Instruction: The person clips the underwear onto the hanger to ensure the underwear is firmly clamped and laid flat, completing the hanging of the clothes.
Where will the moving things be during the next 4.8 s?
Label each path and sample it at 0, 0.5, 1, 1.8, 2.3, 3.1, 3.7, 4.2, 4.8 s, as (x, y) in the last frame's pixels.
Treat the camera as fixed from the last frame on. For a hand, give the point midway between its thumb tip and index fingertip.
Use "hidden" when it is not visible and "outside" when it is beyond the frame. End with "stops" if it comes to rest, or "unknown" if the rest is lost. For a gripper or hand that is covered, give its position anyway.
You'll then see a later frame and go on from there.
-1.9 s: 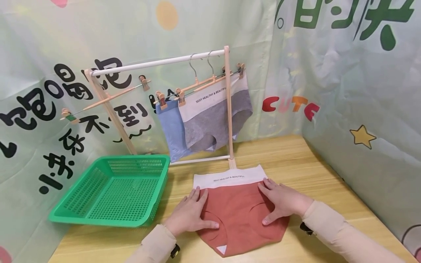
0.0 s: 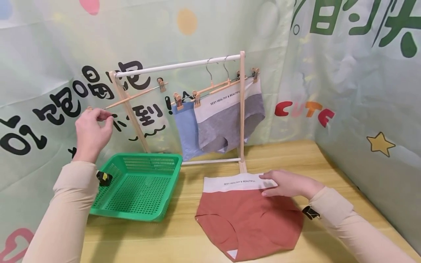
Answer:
wooden clip hanger: (127, 99) (127, 99) (131, 99) (130, 87) (124, 96) (132, 112) (136, 137) (144, 148) (219, 167)
left hand: (112, 116) (103, 104) (115, 111) (114, 101) (107, 115) (114, 130) (114, 164) (122, 178) (194, 180)
right hand: (265, 188) (266, 189) (267, 191) (268, 192) (269, 192) (270, 193) (270, 196) (272, 197) (274, 197)

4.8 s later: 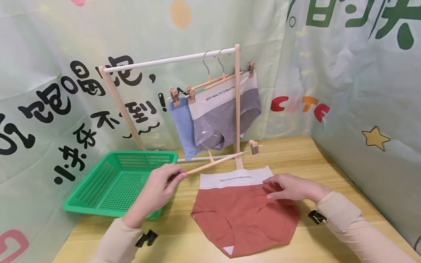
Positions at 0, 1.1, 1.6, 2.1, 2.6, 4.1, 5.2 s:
wooden clip hanger: (213, 164) (235, 170) (235, 171) (235, 172) (235, 172) stops
left hand: (188, 177) (219, 175) (220, 177) (218, 177) (218, 176) (200, 186) (206, 182)
right hand: (269, 192) (258, 200) (254, 208) (255, 210) (265, 201) (225, 176) (206, 168)

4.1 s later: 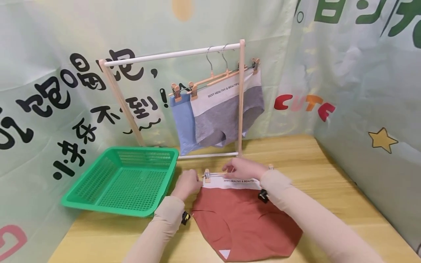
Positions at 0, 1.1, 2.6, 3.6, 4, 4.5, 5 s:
left hand: (201, 184) (207, 181) (203, 181) (202, 178) stops
right hand: (227, 175) (207, 166) (207, 164) (207, 163) (207, 163) (207, 165) (206, 167)

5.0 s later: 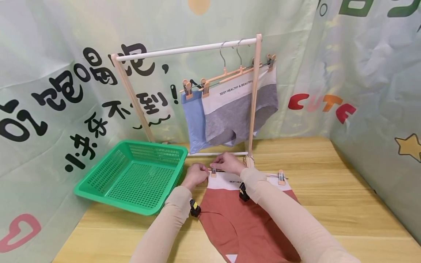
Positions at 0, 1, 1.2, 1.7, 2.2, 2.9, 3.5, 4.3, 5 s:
wooden clip hanger: (247, 173) (247, 173) (250, 174) (250, 174) (250, 174) (250, 173) (248, 173) (242, 169) (241, 168)
rust-red underwear with white waistband: (247, 217) (253, 216) (256, 219) (256, 219) (256, 219) (256, 219) (254, 220) (250, 217) (250, 216)
left hand: (212, 174) (217, 173) (230, 173) (270, 177) (277, 176) (285, 171) (282, 172) (275, 163) (275, 158)
right hand: (215, 166) (241, 162) (253, 162) (286, 167) (287, 173) (286, 170) (290, 174) (283, 176) (281, 174)

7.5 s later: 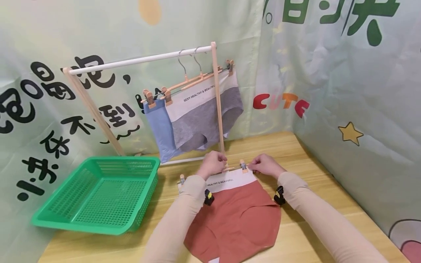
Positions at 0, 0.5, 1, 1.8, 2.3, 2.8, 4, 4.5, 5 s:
wooden clip hanger: (212, 173) (213, 173) (213, 173) (213, 174) (214, 173) (213, 168) (189, 153) (178, 147) (157, 141)
rust-red underwear with white waistband: (227, 216) (226, 216) (225, 215) (226, 215) (226, 213) (224, 210) (198, 191) (186, 185) (167, 176)
left hand: (230, 163) (203, 171) (200, 178) (203, 179) (203, 178) (201, 174) (173, 161) (159, 156) (136, 152)
right hand: (253, 169) (254, 169) (253, 169) (253, 170) (250, 153) (236, 129) (223, 105) stops

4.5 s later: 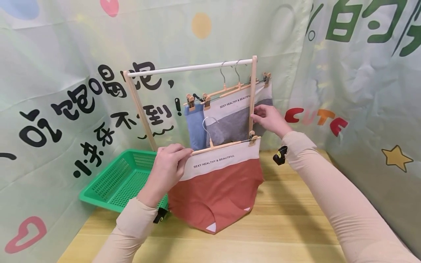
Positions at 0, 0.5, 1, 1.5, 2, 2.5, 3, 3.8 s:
wooden clip hanger: (212, 148) (196, 140) (169, 131) (139, 119) (116, 107) (113, 97) (138, 89) (182, 86)
rust-red underwear with white waistband: (216, 184) (201, 174) (176, 166) (152, 158) (133, 145) (129, 136) (142, 127) (177, 124)
left hand: (195, 155) (177, 148) (146, 140) (113, 128) (89, 116) (88, 105) (117, 95) (165, 91)

